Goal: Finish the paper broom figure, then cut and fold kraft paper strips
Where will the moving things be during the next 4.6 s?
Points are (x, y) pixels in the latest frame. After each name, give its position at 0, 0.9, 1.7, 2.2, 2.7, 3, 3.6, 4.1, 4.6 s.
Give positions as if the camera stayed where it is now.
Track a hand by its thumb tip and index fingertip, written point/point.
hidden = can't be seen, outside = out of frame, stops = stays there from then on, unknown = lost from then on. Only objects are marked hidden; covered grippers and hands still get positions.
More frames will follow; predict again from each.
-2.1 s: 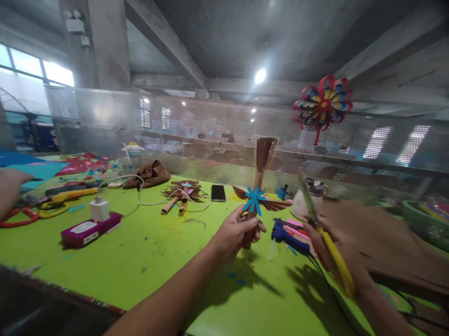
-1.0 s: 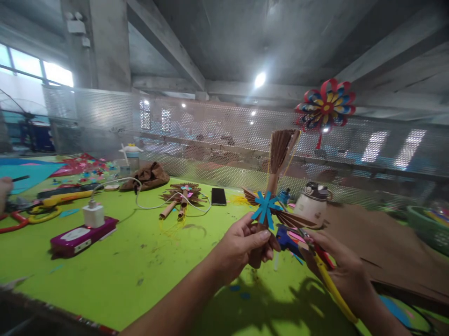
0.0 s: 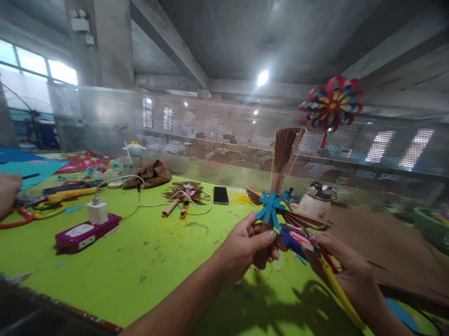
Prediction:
brown paper broom figure with blue flower: (272, 203) (271, 203) (255, 198) (244, 199) (239, 204) (238, 208) (237, 205) (240, 203) (251, 207)
large scissors with yellow and red handles: (323, 261) (324, 263) (310, 249) (298, 263) (297, 269) stops
left hand: (278, 235)/(276, 225) (278, 234)/(275, 225) (266, 222)/(259, 215) (252, 219)/(247, 213) (247, 219)/(244, 214) (247, 221)/(243, 218) (245, 218)/(241, 217) (245, 218)/(244, 219) (258, 224)/(253, 221)
right hand: (309, 254)/(304, 237) (309, 255)/(303, 237) (307, 248)/(307, 237) (301, 268)/(298, 255) (292, 257)/(291, 262) (292, 257)/(291, 263) (292, 258)/(289, 265) (292, 257)/(289, 264) (296, 251)/(292, 251)

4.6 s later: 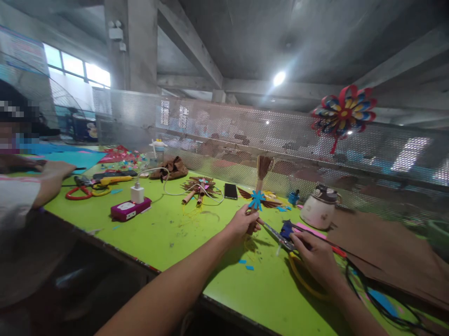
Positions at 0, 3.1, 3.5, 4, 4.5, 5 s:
brown paper broom figure with blue flower: (257, 198) hidden (200, 185) stops
large scissors with yellow and red handles: (292, 250) (291, 246) (292, 246) (296, 250) (299, 240) (266, 238)
right hand: (292, 237)/(289, 238) (288, 248)/(285, 256) (290, 242)/(286, 249) (302, 250)/(303, 248) (305, 250)/(300, 229) (269, 250)/(268, 234)

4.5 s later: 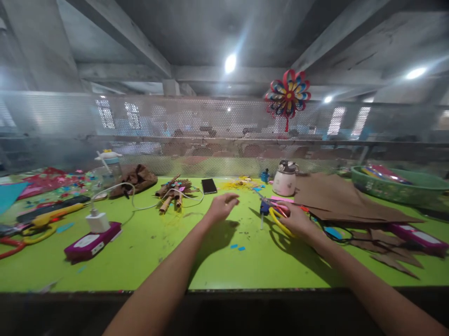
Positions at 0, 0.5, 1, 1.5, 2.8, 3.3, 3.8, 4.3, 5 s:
large scissors with yellow and red handles: (275, 213) (250, 222) (315, 257) (297, 240) (320, 214) stops
red-handled scissors: (297, 205) (297, 205) (297, 205) (297, 205) hidden (273, 222) (254, 232) (259, 237) (249, 238)
left hand: (236, 202)/(239, 199) (210, 195)/(212, 196) (228, 217)/(228, 216) (226, 213)/(226, 213) (231, 225)/(233, 223) (227, 219)/(229, 219) (227, 209)/(228, 211) (215, 195)/(216, 196) (212, 195)/(215, 196)
right hand: (281, 219)/(274, 204) (254, 230)/(251, 217) (329, 270)/(320, 257) (304, 247)/(299, 240) unknown

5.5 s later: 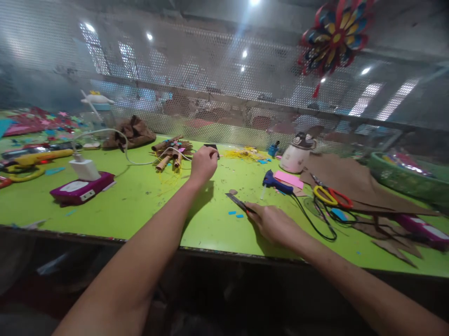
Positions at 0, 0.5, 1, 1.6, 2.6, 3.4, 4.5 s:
red-handled scissors: (245, 208) (252, 209) (248, 210) (247, 211) (249, 207) (297, 200) (339, 197)
left hand: (215, 153)/(219, 155) (205, 153)/(210, 155) (212, 155)/(216, 156) (206, 148)/(211, 147) (176, 129)/(181, 119) (234, 193)/(228, 191) unknown
right hand: (250, 214)/(246, 207) (254, 215)/(250, 212) (255, 215)/(250, 214) (252, 218)/(250, 215) (254, 213)/(249, 208) (294, 195)/(288, 185) (337, 195)/(328, 180)

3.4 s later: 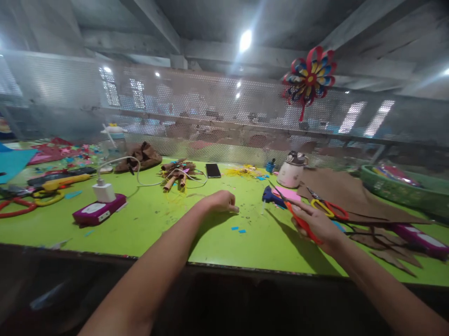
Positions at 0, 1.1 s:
red-handled scissors: (295, 213) (329, 208)
right hand: (291, 207)/(286, 199) (328, 206)/(319, 193)

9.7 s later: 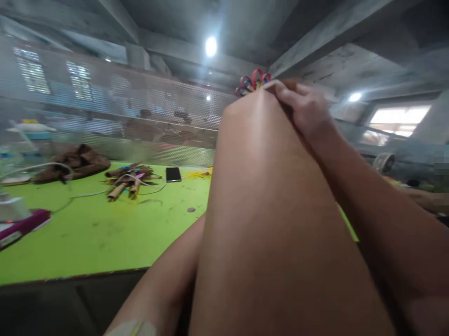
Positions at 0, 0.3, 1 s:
large kraft paper sheet: hidden (266, 245) (208, 225)

